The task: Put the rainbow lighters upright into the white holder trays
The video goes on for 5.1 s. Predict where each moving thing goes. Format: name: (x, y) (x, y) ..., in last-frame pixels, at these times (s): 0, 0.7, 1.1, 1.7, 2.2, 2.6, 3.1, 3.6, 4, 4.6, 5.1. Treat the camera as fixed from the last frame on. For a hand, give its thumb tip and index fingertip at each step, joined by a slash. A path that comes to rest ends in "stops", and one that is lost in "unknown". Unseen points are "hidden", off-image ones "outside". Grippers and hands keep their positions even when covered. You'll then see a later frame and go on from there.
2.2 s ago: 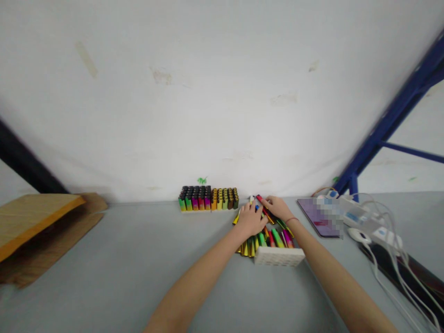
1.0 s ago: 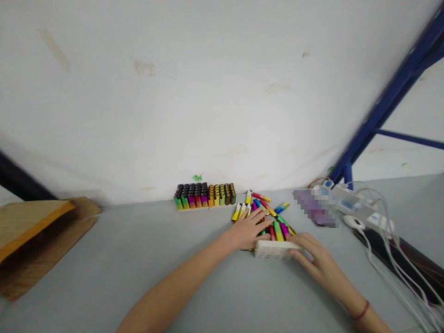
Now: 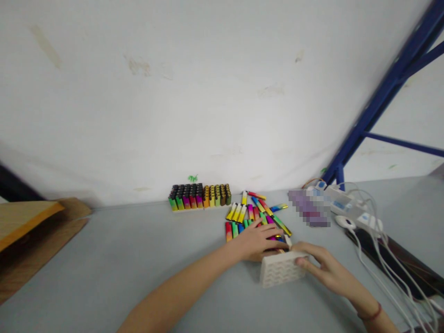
white holder tray: (283, 269) (259, 230) (191, 237) (153, 217) stops
bunch of loose rainbow lighters: (258, 225) (263, 234) (263, 232) (261, 232) (259, 231) (264, 232) stops
left hand: (280, 254)/(287, 247) (253, 212)/(255, 211) (191, 230)/(192, 224) (150, 210)/(147, 209) (228, 225)/(235, 218) (255, 225)/(253, 211) (260, 224)/(249, 210) (257, 212)/(253, 202) (257, 210)/(257, 201) (260, 207)/(258, 198) (261, 204)/(259, 195)
right hand: (296, 259)/(289, 256) (278, 244)/(270, 237) (266, 197)/(259, 196) (263, 198)/(264, 200) (257, 201)/(256, 194) (260, 207)/(256, 200) (252, 204)/(247, 200) (260, 206)/(259, 196) (260, 201)/(256, 196) (266, 206)/(263, 206) (265, 204)/(261, 201)

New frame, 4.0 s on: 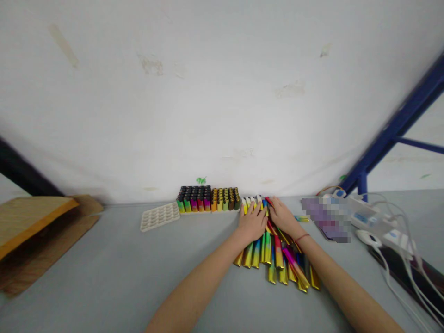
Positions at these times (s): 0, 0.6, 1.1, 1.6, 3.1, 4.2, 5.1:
bunch of loose rainbow lighters: (273, 244) (274, 243) (274, 244) (276, 243) (269, 236) (266, 233) (273, 236)
left hand: (267, 217)/(266, 207) (270, 214)/(268, 203) (272, 210)/(269, 200) (271, 208)/(272, 201) (251, 227)/(260, 224) (256, 253)/(252, 232) (266, 243)/(272, 227)
right hand: (270, 207)/(265, 200) (276, 212)/(273, 212) (275, 210)/(271, 207) (296, 216)/(288, 209) (276, 221)/(277, 211) (260, 246)/(258, 223) (270, 267)/(267, 245)

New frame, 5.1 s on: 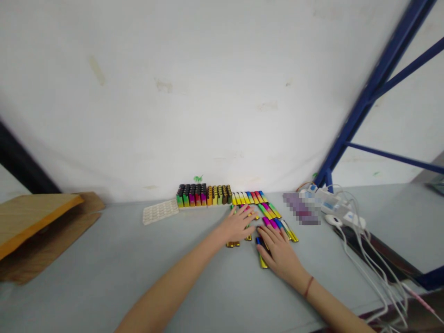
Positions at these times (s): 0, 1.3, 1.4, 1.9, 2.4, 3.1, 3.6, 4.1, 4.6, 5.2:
bunch of loose rainbow lighters: (259, 222) (257, 215) (257, 214) (252, 213) (252, 213) (253, 216) stops
left hand: (255, 229)/(259, 216) (243, 223)/(239, 213) (242, 223)/(240, 215) (243, 222)/(243, 219) (247, 225)/(246, 221) (248, 248)/(245, 232) (258, 251)/(260, 238) (257, 240)/(258, 231) (185, 212)/(187, 203) (162, 219)/(162, 213)
right hand: (258, 247)/(255, 231) (252, 227)/(255, 215) (252, 228)/(253, 217) (266, 216)/(268, 208) (260, 216)/(258, 211) (257, 236)/(259, 236) (272, 232)/(270, 221) (260, 233)/(259, 222) (265, 233)/(263, 222) (199, 209)/(197, 194)

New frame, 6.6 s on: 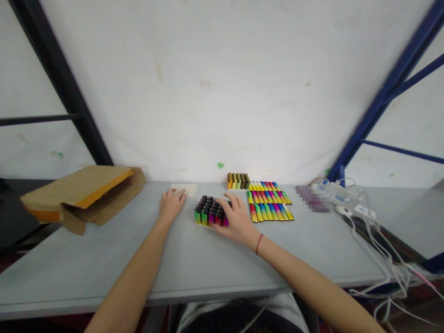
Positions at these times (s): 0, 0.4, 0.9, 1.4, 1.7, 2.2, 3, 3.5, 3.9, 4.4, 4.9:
white holder tray: (184, 190) (200, 187) (215, 185) stops
white holder tray for black-capped lighters: (212, 214) (214, 214) (247, 237) (271, 239) stops
left hand: (185, 195)/(184, 190) (199, 196)/(201, 191) (212, 193)/(216, 188) (247, 214)/(250, 200) (260, 247)/(262, 214) (258, 239)/(258, 220) (255, 243)/(256, 228) (255, 241)/(256, 226) (253, 238)/(255, 229) (249, 228)/(253, 228) (248, 229)/(256, 230)
right hand: (215, 224)/(216, 202) (217, 232)/(224, 198) (255, 259)/(257, 219) (277, 257)/(285, 217) (278, 251)/(285, 215) (284, 244)/(290, 214) (282, 238)/(286, 213) (265, 242)/(260, 227) (264, 243)/(258, 230) stops

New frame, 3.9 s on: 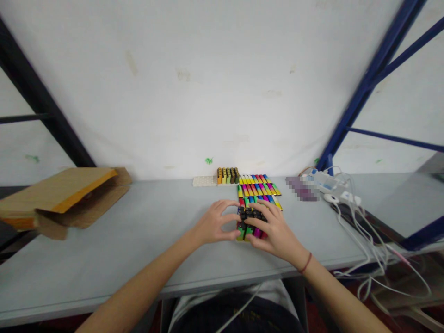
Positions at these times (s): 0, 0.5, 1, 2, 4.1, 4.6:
black-capped purple and yellow lighter: hidden hidden hidden (237, 221) hidden (233, 194)
left hand: (239, 232)/(241, 223) (234, 222)/(239, 222) (233, 224)/(242, 224) (237, 214)/(237, 213) unknown
right hand: (249, 236)/(244, 223) (249, 235)/(245, 223) (249, 235)/(243, 224) (247, 218)/(242, 213) (294, 209)/(293, 208) (290, 216)/(287, 216)

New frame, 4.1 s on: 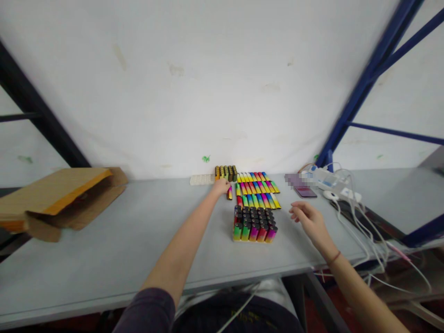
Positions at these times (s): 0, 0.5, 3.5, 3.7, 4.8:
white holder tray for black-capped lighters: (254, 228) (254, 228) (262, 183) stops
right hand: (293, 207)/(292, 206) (289, 214)/(286, 214) (264, 172)/(263, 180) stops

